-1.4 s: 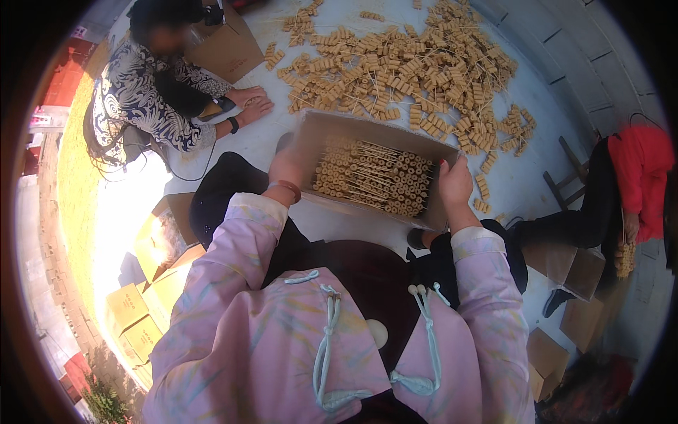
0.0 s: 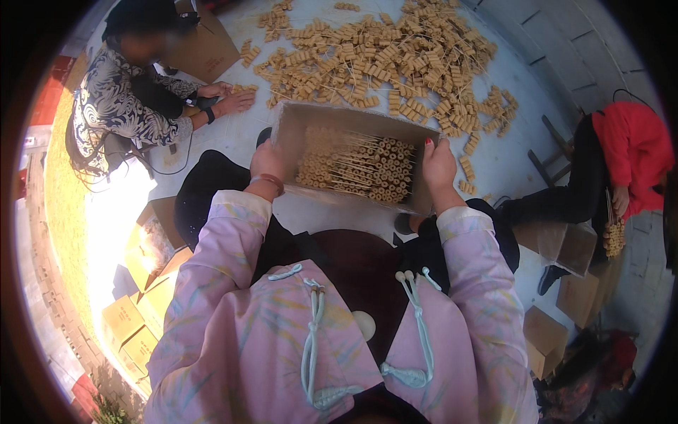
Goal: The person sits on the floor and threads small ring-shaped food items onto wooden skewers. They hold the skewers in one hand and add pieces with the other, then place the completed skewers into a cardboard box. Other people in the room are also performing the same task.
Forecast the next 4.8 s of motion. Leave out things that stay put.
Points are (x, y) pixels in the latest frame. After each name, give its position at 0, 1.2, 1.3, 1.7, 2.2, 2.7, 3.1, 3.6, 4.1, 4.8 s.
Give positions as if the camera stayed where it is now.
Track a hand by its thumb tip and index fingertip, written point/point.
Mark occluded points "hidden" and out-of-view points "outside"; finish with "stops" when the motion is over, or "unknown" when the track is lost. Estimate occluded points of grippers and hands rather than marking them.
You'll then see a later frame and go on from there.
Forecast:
right hand: (427, 142)/(438, 147) (425, 149)/(439, 150) (425, 148)/(440, 149) (423, 149)/(437, 149) (423, 146)/(436, 148) (420, 144)/(432, 146) (422, 162)/(436, 158) (376, 212)/(379, 210) (371, 203)/(372, 201) (366, 222)/(372, 216)

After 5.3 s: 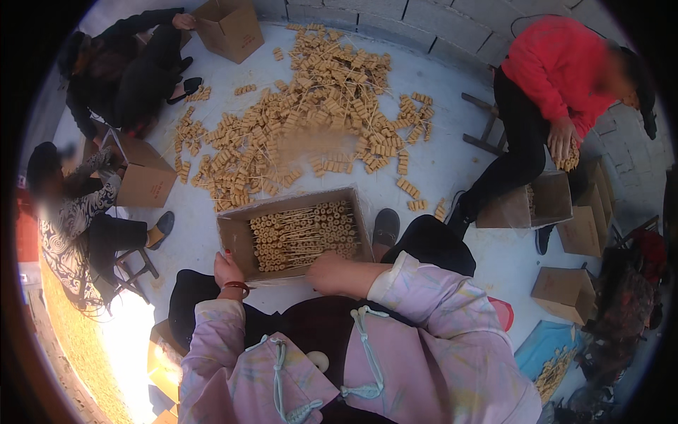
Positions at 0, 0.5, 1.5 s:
right hand: (322, 283)/(323, 284) (319, 285)/(318, 284) (313, 289)/(310, 287)

